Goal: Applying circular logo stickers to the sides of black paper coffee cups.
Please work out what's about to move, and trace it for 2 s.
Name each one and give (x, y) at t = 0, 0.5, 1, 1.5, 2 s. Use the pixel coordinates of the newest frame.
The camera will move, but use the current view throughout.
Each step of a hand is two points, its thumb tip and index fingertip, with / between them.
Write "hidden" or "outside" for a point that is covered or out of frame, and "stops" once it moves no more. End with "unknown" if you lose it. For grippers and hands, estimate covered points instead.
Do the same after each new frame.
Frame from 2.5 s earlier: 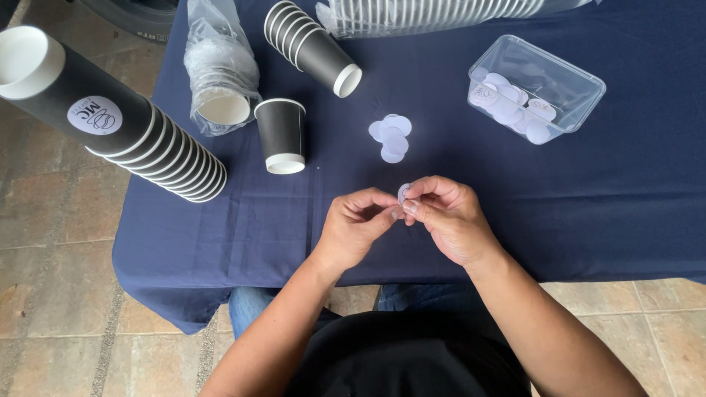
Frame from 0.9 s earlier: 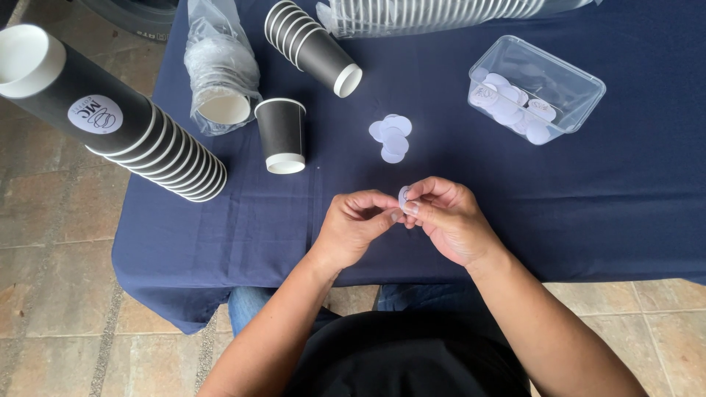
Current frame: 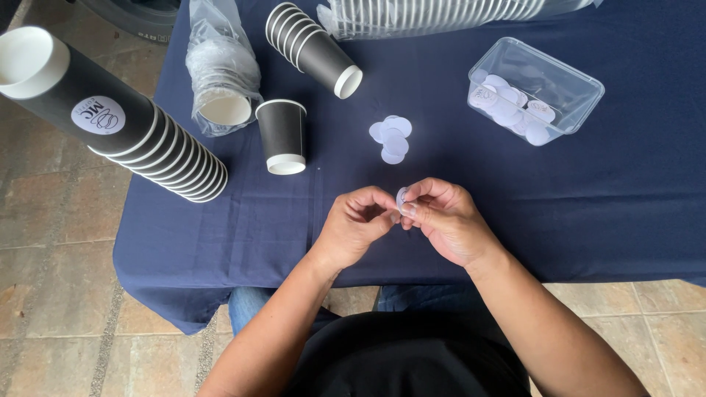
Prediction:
left hand: (409, 217)/(410, 210) (407, 215)/(411, 208) (406, 214)/(409, 207) (403, 215)/(406, 211) (393, 210)/(396, 207)

